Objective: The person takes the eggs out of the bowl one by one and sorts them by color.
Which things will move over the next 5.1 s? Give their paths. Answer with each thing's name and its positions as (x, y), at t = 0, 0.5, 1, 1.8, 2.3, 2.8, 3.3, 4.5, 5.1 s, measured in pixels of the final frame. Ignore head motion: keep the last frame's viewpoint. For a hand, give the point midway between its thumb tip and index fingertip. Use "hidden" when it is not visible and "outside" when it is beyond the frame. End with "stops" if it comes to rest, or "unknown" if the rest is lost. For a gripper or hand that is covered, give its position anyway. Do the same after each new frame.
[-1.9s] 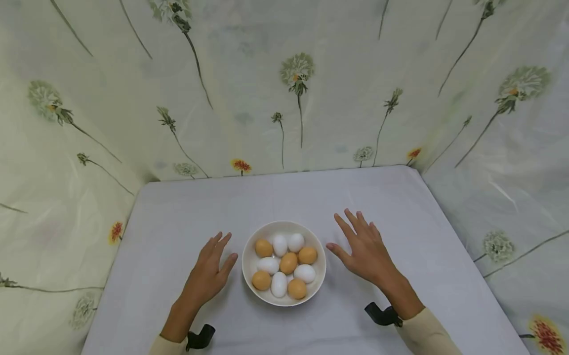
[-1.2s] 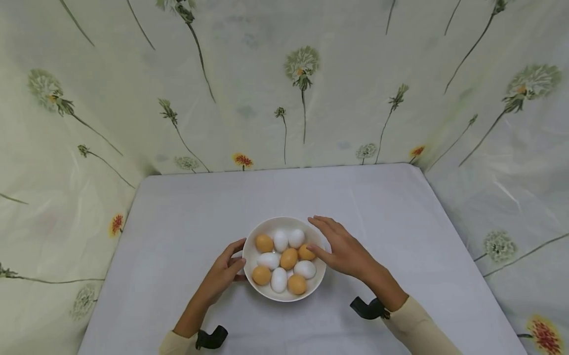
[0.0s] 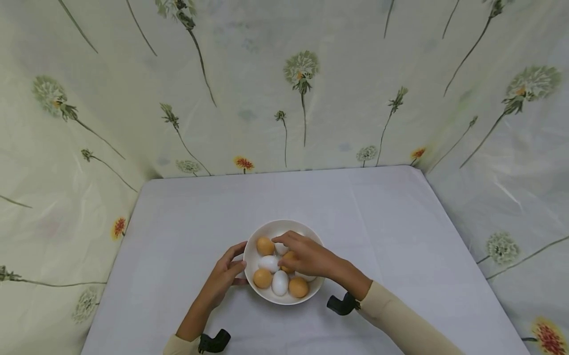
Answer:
white egg: (269, 263) (269, 263) (269, 263) (266, 262) (267, 263) (266, 263) (266, 264) (267, 262) (278, 251)
right hand: (288, 250) (281, 253) (279, 256) (276, 261) (277, 265) (276, 265) (275, 266) (276, 263) (286, 250)

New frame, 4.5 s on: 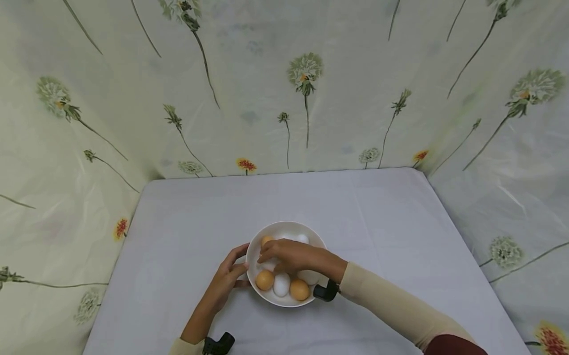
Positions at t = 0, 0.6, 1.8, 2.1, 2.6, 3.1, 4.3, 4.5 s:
white egg: (269, 264) (281, 253) (353, 239) (356, 241) (358, 241) (358, 241) (354, 241) (350, 240)
right hand: (279, 264) (289, 252) (358, 238) (361, 239) (364, 238) (363, 238) (366, 236) (367, 234)

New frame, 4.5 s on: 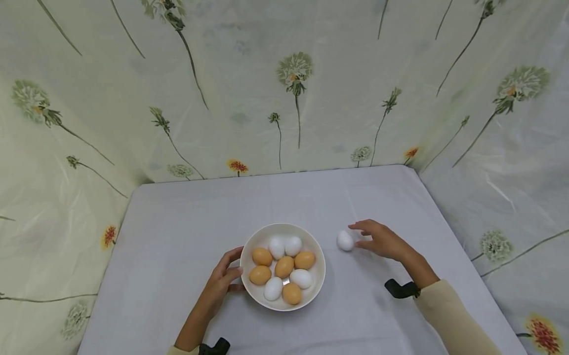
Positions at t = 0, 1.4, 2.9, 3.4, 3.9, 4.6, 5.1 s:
right hand: (361, 233) (304, 233) (284, 247) (282, 248) (280, 250) (277, 254) (277, 257)

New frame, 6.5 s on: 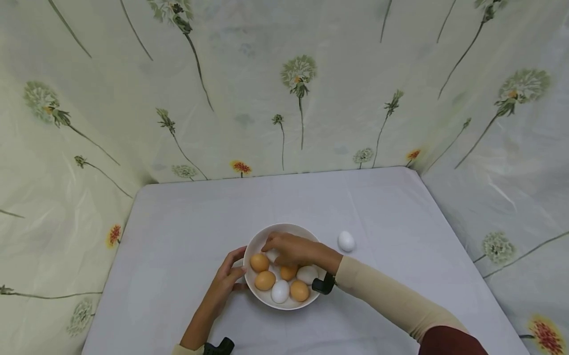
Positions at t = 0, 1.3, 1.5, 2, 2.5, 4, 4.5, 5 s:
white egg: (273, 254) (290, 237) (298, 235) (327, 225) (352, 227) (362, 239) stops
right hand: (280, 254) (298, 238) (304, 235) (331, 226) (358, 227) (366, 236) stops

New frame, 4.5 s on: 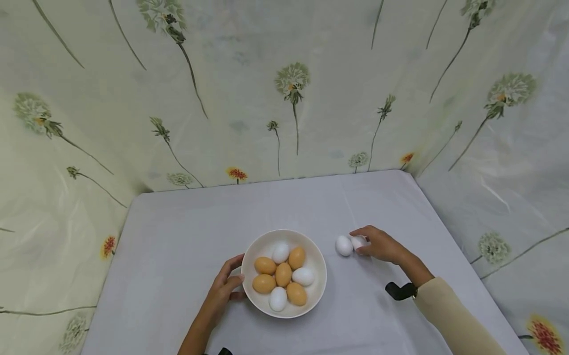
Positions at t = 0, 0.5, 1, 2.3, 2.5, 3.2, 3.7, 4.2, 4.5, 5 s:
right hand: (362, 240) (362, 240) (365, 234) (307, 239) (299, 242) (293, 251) (287, 252) (282, 255) stops

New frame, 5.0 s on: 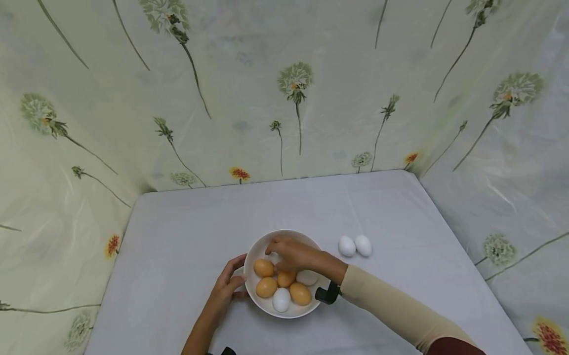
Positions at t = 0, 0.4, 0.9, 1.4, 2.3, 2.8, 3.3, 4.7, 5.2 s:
white egg: (275, 258) (276, 261) (276, 263) (276, 263) (284, 253) (300, 246) (330, 231) (378, 231) (377, 238)
right hand: (283, 258) (283, 262) (284, 264) (284, 263) (289, 252) (306, 245) (334, 230) (381, 228) (380, 235)

